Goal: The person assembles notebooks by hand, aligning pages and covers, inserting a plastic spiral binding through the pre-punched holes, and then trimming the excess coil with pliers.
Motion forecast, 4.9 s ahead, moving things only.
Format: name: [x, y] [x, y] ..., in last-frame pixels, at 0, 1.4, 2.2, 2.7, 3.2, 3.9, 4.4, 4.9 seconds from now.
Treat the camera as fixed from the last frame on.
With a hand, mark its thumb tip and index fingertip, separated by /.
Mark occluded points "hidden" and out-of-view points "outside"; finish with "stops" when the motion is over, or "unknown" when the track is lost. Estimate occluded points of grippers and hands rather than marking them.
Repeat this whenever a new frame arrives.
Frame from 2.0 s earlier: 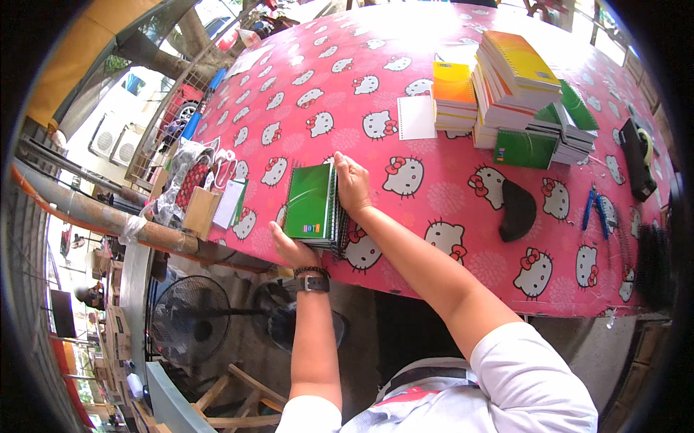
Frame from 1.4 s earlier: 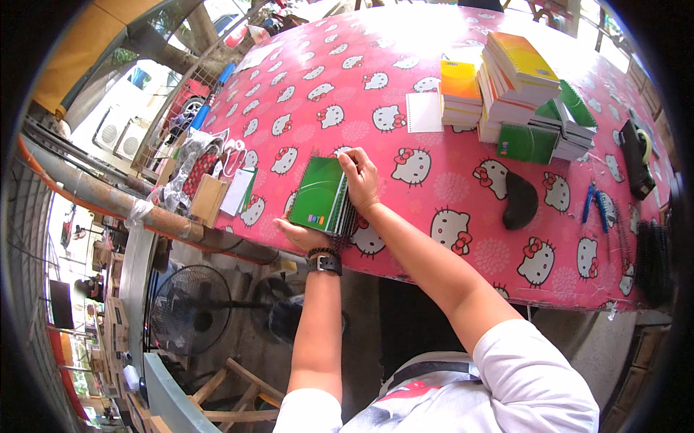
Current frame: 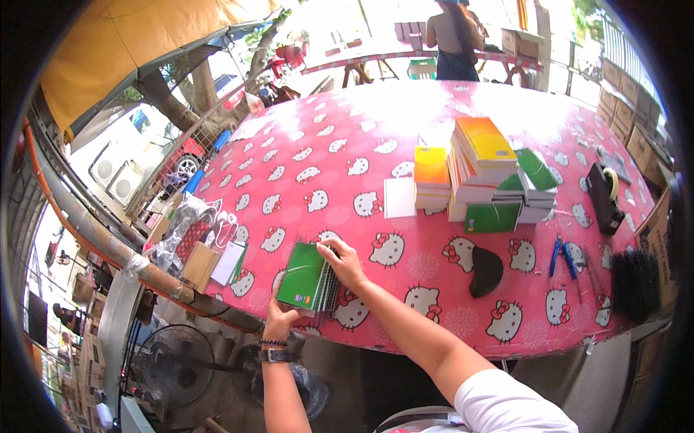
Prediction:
left hand: [301, 301]/[299, 284] [274, 288]/[290, 275] [272, 284]/[289, 275] [275, 285]/[291, 273] [282, 265]/[301, 266] [286, 254]/[305, 256] [264, 287]/[287, 268] [277, 286]/[284, 270]
right hand: [319, 247]/[319, 244] [320, 247]/[323, 246] [316, 247]/[322, 245] [318, 248]/[325, 239] [316, 275]/[340, 257] [323, 260]/[342, 244] [326, 238]/[322, 242] [325, 237]/[320, 241]

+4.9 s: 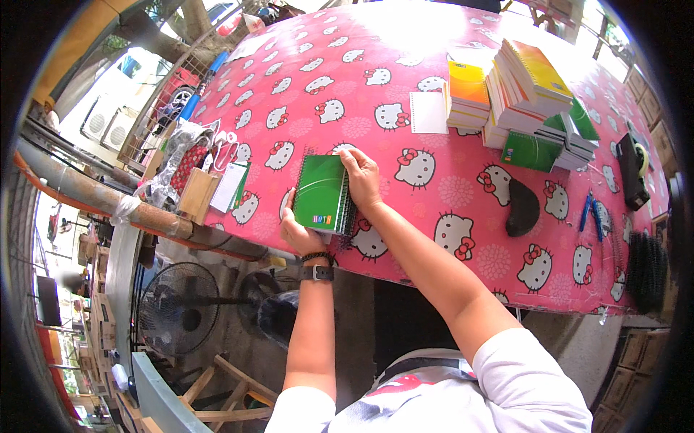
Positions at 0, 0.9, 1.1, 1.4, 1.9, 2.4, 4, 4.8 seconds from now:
single green notebook: [530, 152] [530, 152] [530, 152] [518, 148] [529, 160] [502, 255] [509, 242] [513, 247]
black rubber pad: [523, 208] [523, 204] [538, 202] [535, 210] stops
left hand: [285, 209]/[292, 190] outside/[572, 422] unknown
right hand: [341, 151]/[334, 156] [500, 237]/[504, 212] [536, 196]/[538, 187] [529, 147]/[529, 127] [546, 167]/[547, 158] [519, 252]/[525, 245] [564, 243]/[563, 223] [540, 251]/[535, 243]

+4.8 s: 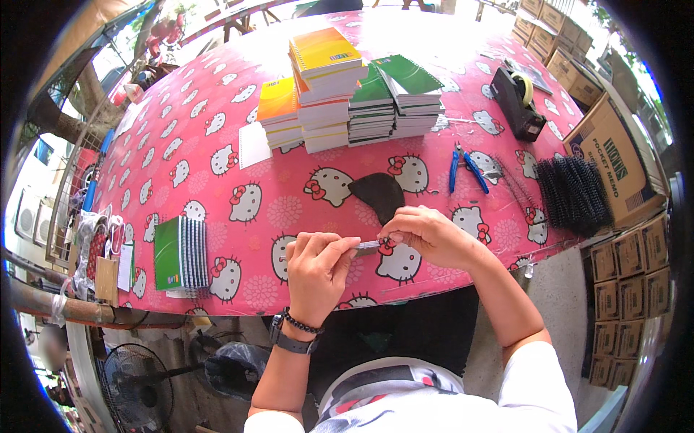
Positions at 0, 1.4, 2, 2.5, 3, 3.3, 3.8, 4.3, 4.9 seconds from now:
single green notebook: [349, 248] [333, 270] [339, 279] [335, 274] [331, 271] [328, 271] [326, 265] [325, 263] [337, 258]
black rubber pad: [380, 195] [371, 215] [392, 235] [377, 254] [370, 248] [365, 246] [347, 242] [334, 238] [385, 186]
black spiral coil: [399, 242] [393, 277] [398, 279] [400, 277] [377, 272] [382, 274] [354, 264] [345, 263] [350, 246]
left hand: [352, 252]/[355, 240] [377, 275]/[370, 263] [357, 278]/[351, 266] [357, 275]/[349, 263] [358, 274]/[343, 239] [357, 274]/[338, 232] [328, 266]/[297, 234] [328, 266]/[307, 251] [324, 256]/[311, 247]
right hand: [393, 238]/[381, 232] [378, 245]/[355, 203] [407, 243]/[376, 230] [388, 262]/[370, 251] [377, 258]/[361, 244] [372, 258]/[353, 248] [360, 252]/[335, 241] [341, 253]/[326, 237] [373, 209]/[375, 172]

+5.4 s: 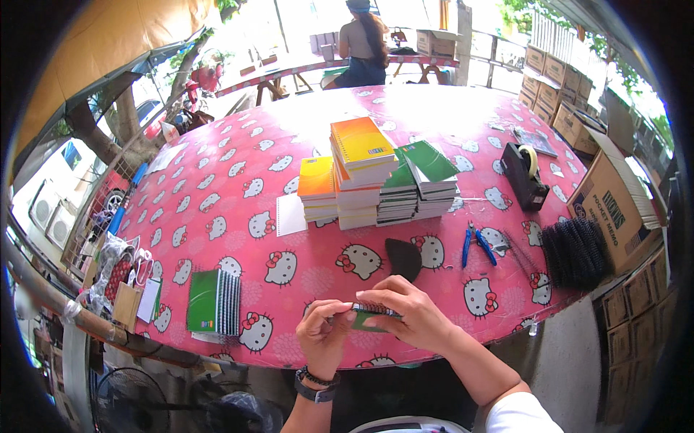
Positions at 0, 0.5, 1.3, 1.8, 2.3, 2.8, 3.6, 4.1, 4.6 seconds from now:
single green notebook: [369, 316] [370, 319] [368, 326] [371, 329] [364, 326] [208, 293] [200, 289] [206, 298] [206, 298]
black rubber pad: [403, 259] [403, 259] [403, 259] [403, 259] [403, 259] [392, 257] [424, 268] stops
black spiral coil: [372, 309] [377, 315] [376, 320] [368, 319] [392, 328] [221, 293] [214, 293] [220, 299] [220, 299]
bundle of unbound green notebooks: [429, 166] [429, 166] [429, 166] [429, 166] [429, 166] [429, 166] [432, 165] [426, 165] [453, 190]
left hand: [353, 313]/[347, 306] [358, 319]/[356, 307] [358, 323]/[356, 319] [362, 324]/[353, 318] [341, 329]/[323, 308] [197, 286]/[188, 278] [223, 296]/[173, 267] [389, 278]/[381, 248] [393, 265]/[359, 222]
right hand: [370, 319]/[365, 298] [367, 324]/[368, 306] [360, 333]/[365, 314] [363, 327]/[368, 318] [369, 307]/[369, 285] [386, 291]/[385, 261] [443, 171]/[451, 172] [436, 170]/[455, 172] [475, 206]/[486, 172]

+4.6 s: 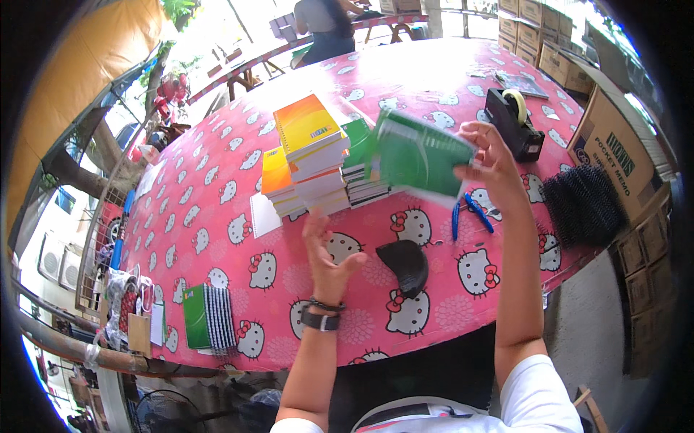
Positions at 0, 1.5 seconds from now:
bundle of unbound green notebooks: [421, 158] [337, 225]
left hand: [371, 252]/[328, 210] [338, 243]/[296, 210]
right hand: [456, 171]/[463, 128] [424, 252]/[419, 222]

